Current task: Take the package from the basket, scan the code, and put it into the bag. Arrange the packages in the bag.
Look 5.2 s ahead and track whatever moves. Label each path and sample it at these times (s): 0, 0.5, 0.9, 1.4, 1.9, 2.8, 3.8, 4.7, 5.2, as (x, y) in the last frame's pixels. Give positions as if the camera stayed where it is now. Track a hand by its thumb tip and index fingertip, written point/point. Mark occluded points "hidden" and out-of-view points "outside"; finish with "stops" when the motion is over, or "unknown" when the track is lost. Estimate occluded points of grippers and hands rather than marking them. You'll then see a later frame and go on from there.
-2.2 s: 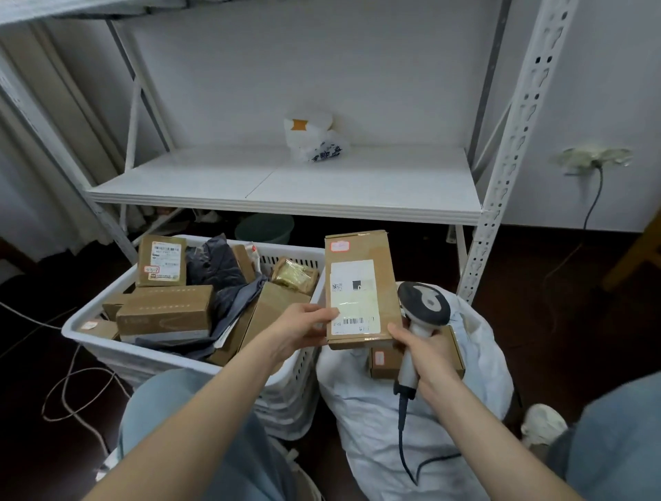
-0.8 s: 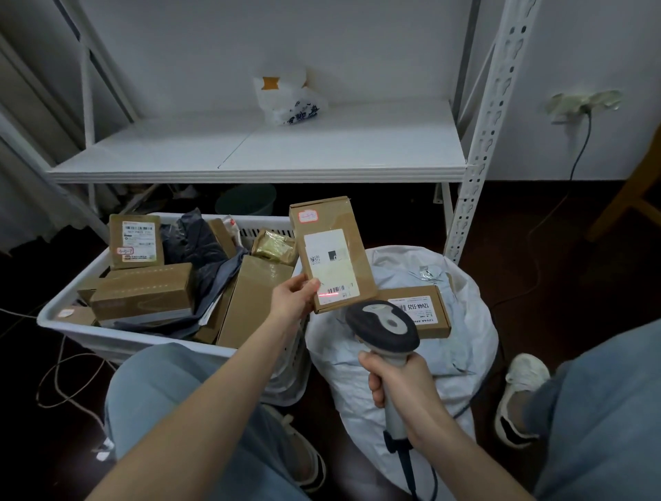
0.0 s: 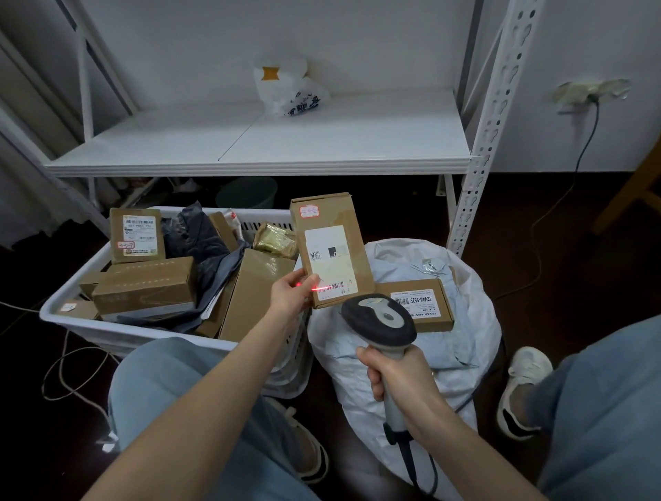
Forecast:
handheld barcode scanner: (382, 335) (437, 294) (445, 267) (403, 261) (397, 269) (398, 267) (419, 278) (507, 284) (505, 255)
flat cardboard box with pale label and pink sticker: (332, 249) (393, 269) (401, 267) (396, 250) (393, 254) (401, 262) (405, 273) (427, 255) (416, 270)
white woven sack: (403, 356) (403, 356) (403, 356) (396, 346) (396, 338) (399, 364) (397, 362) (384, 339) (395, 340)
left hand: (316, 279)/(306, 272) (364, 271)/(366, 265) (403, 299)/(389, 264) (362, 237)/(345, 237) (374, 240)/(369, 246) (337, 293)/(325, 311) (337, 304)/(297, 301) (440, 287)/(439, 263) (425, 307)/(430, 285)
right hand: (358, 354)/(362, 365) (414, 305)/(419, 309) (423, 277)/(434, 274) (398, 260)/(405, 262) (395, 275)/(405, 257) (390, 285)/(398, 281) (404, 295)/(413, 287) (488, 291)/(499, 296) (486, 269)/(497, 263)

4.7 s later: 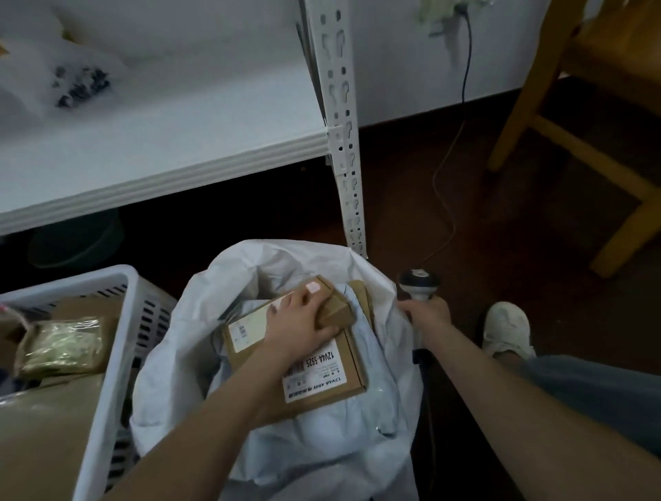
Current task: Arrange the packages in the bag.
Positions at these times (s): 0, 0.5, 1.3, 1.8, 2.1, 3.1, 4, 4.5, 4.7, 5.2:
handheld barcode scanner: (418, 287) (403, 269) (410, 263) (415, 279) (428, 359) (399, 307) (409, 253) (490, 124) (467, 188) (393, 317)
flat cardboard box with pale label and pink sticker: (288, 324) (281, 349) (255, 310) stops
white woven sack: (289, 413) (289, 442) (318, 420) (314, 434) (309, 430) (311, 415) (317, 399) (319, 391) (319, 393) (322, 402)
left hand: (337, 327)/(330, 288) (324, 364)/(325, 325) (279, 262)/(268, 253) (254, 328)/(240, 301) outside/(345, 477) (274, 467)/(279, 463) (139, 288)/(138, 306) outside (44, 244)/(70, 260) (166, 382)/(99, 329)
right hand: (397, 305)/(413, 302) (383, 298)/(397, 278) (393, 292)/(406, 270) (391, 313)/(409, 292) (405, 397)/(429, 372) (367, 335)/(397, 312) (399, 288)/(412, 272) (459, 202)/(474, 164) (450, 249)/(458, 219) (385, 363)/(397, 343)

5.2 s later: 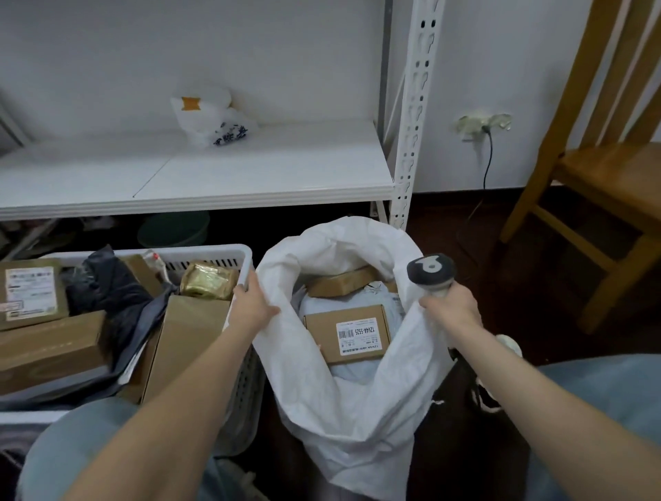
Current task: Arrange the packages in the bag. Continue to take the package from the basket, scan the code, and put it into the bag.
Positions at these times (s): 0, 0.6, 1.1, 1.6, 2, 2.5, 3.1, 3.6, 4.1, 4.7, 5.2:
handheld barcode scanner: (432, 277) (348, 291) (366, 282) (366, 286) (369, 302) (353, 307) (355, 314) (335, 313) (250, 282) (257, 293) (298, 285)
flat cardboard box with pale label and pink sticker: (342, 283) (342, 283) (342, 283) (341, 278) (356, 274) (325, 285) stops
white woven sack: (353, 377) (361, 372) (361, 372) (361, 372) (361, 372) (361, 372) (343, 367) (348, 360) stops
long cardboard box with 060 label: (186, 341) (186, 341) (186, 341) (186, 341) (186, 341) (186, 341) (186, 341) (186, 341) (186, 341) (182, 342) (207, 286)
flat cardboard box with 12V4A label: (348, 334) (348, 334) (359, 342) (356, 339) (364, 340) (348, 334) (343, 341) stops
left hand: (279, 308)/(249, 267) (273, 341)/(248, 301) (329, 328)/(324, 298) (331, 296)/(341, 268) (342, 284)/(356, 267) (318, 297)/(318, 284) (302, 343)/(305, 313) (286, 342)/(274, 304) (197, 324)/(176, 294) (176, 319)/(162, 313) (184, 310)/(197, 277)
right hand: (424, 300)/(431, 294) (327, 309)/(328, 308) (346, 290)/(349, 293) (348, 288)/(364, 295) (355, 304)/(372, 310) (337, 314)/(346, 317) (340, 322)/(350, 326) (321, 332)/(320, 333) (241, 304)/(239, 305) (241, 310)/(242, 310) (272, 281)/(272, 292)

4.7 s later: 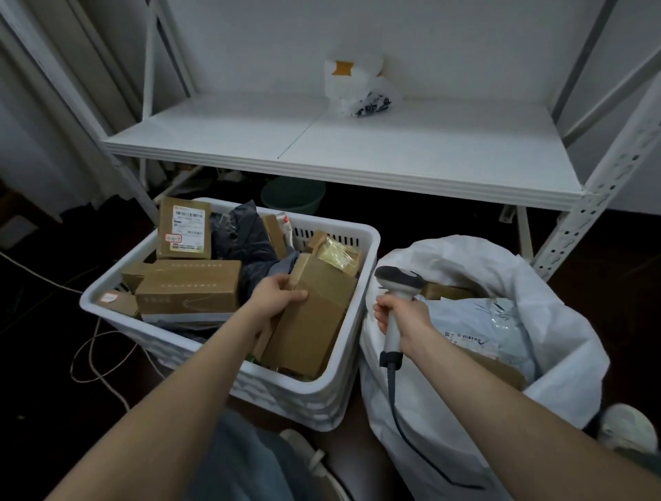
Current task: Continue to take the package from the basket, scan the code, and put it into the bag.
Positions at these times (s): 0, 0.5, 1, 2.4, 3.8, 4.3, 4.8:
handheld barcode scanner: (398, 288) (469, 299) (554, 332) (538, 385) (529, 315) (424, 268) (412, 272)
long cardboard box with 060 label: (312, 316) (385, 279) (469, 304) (456, 352) (485, 367) (502, 360) (502, 360)
left hand: (309, 291)/(293, 280) (345, 295)/(371, 265) (415, 309)/(409, 307) (418, 367)/(405, 343) (447, 342)/(442, 326) (355, 264)/(339, 233) (319, 263)/(326, 234)
right hand: (377, 302)/(379, 302) (442, 288)/(429, 297) (501, 338)/(519, 339) (502, 399)/(503, 410) (503, 326)/(504, 331) (403, 281)/(406, 285) (392, 281)/(394, 284)

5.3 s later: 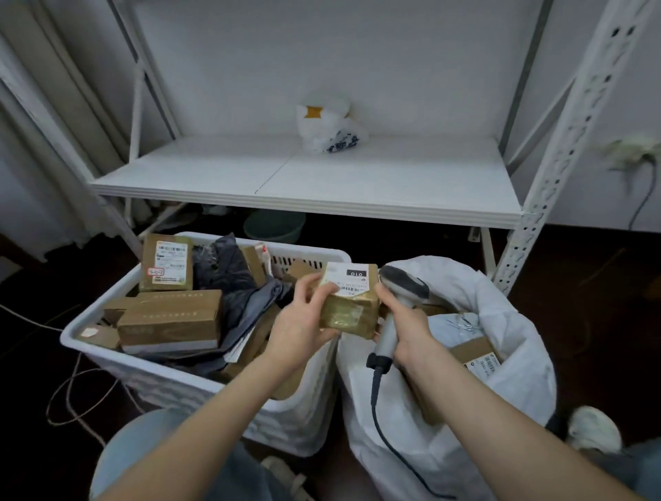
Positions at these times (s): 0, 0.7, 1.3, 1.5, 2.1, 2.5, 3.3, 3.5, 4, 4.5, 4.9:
handheld barcode scanner: (401, 294) (485, 341) (462, 412) (462, 413) (457, 410) (457, 409) (476, 317) (470, 321) (392, 296) (275, 289) (236, 299)
small tape-wrapped box with 010 label: (349, 297) (404, 323) (394, 320) (392, 318) (388, 316) (389, 314) (419, 305) (423, 316) (430, 313) stops
left hand: (340, 336)/(335, 290) (387, 344)/(370, 329) (386, 348)/(373, 336) (385, 347)/(369, 335) (382, 342)/(365, 329) (383, 340)/(367, 329) (412, 310)/(405, 314) (410, 325)/(412, 326) (346, 306)/(340, 297) (212, 298)/(201, 290) (146, 301)/(131, 314)
right hand: (368, 287)/(374, 294) (445, 349)/(453, 344) (437, 428)/(442, 441) (438, 435)/(442, 448) (434, 436)/(439, 448) (434, 433)/(437, 442) (452, 323)/(452, 327) (448, 328)/(448, 330) (373, 310)/(376, 314) (257, 301)/(257, 306) (210, 305)/(224, 311)

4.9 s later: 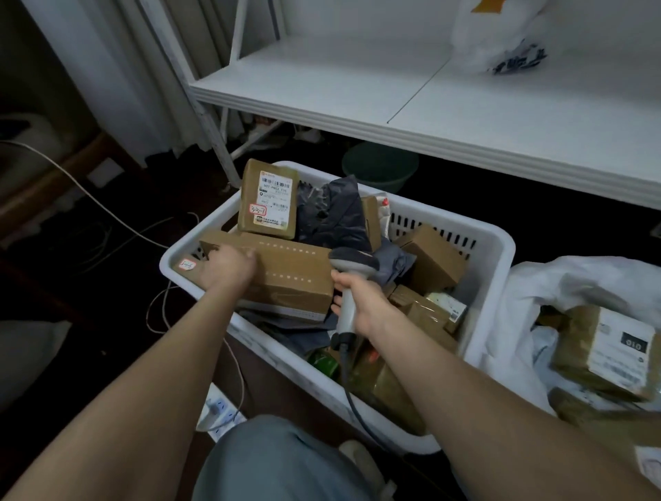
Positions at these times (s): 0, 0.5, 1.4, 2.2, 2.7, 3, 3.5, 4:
handheld barcode scanner: (353, 270) (546, 281) outside outside outside outside outside outside
thick cardboard box with white printed lettering: (274, 275) (391, 244) (607, 353) (541, 399) (569, 409) (594, 426) (592, 397) (620, 395)
left hand: (248, 248)/(230, 257) (345, 239)/(331, 229) (614, 367)/(609, 340) (579, 397)/(523, 367) (599, 423)/(594, 417) (639, 453)/(562, 408) outside/(601, 408) outside/(624, 392)
right hand: (324, 273)/(334, 278) (508, 266)/(493, 276) outside outside outside outside outside outside

